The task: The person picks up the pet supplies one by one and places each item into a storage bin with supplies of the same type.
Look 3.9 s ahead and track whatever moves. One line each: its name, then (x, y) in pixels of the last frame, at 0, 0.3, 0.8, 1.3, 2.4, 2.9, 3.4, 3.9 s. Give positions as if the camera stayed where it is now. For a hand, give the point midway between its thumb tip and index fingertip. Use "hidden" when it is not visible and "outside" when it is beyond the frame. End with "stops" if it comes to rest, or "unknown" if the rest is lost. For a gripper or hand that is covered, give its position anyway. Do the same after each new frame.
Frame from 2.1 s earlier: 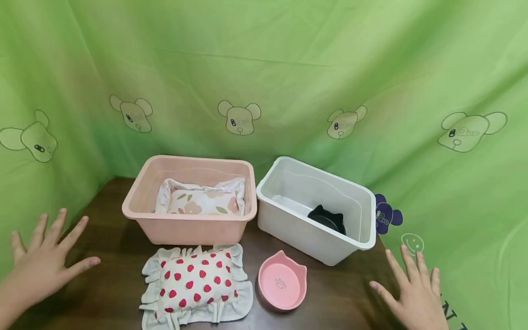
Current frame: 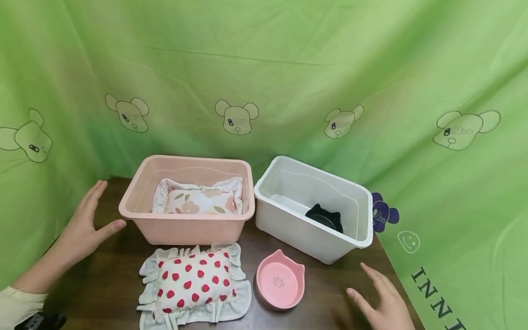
pink cat-shaped pet bowl: (280, 280) (280, 280) (280, 280) (280, 280) (286, 274) (303, 232) (308, 187) (299, 176)
left hand: (128, 200) (136, 198) (147, 201) stops
right hand: (368, 274) (352, 271) (328, 267) (312, 270) (317, 251) (334, 210) (340, 171) (329, 161)

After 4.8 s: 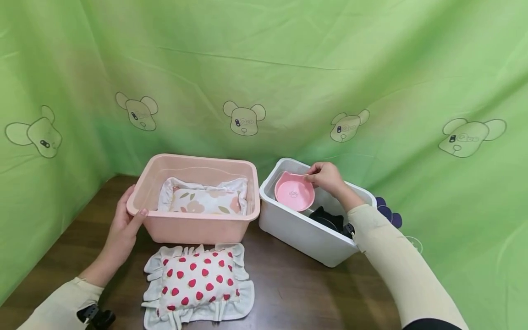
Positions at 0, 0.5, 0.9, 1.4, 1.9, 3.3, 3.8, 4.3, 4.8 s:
pink cat-shaped pet bowl: (295, 192) (293, 199) (293, 203) (293, 205) stops
right hand: (320, 178) (315, 183) (312, 189) (311, 191) (311, 184) (283, 236) (258, 272) (247, 285) (246, 276)

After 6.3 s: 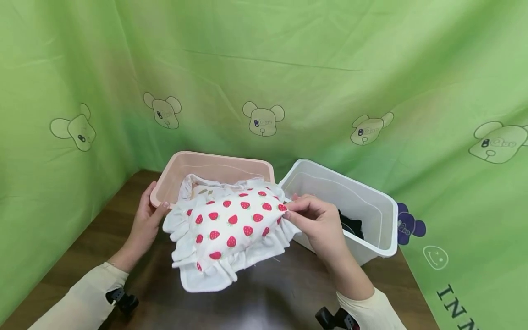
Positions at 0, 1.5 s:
strawberry-print ruffled pillow: (233, 225) (217, 186)
right hand: (298, 211) (253, 171)

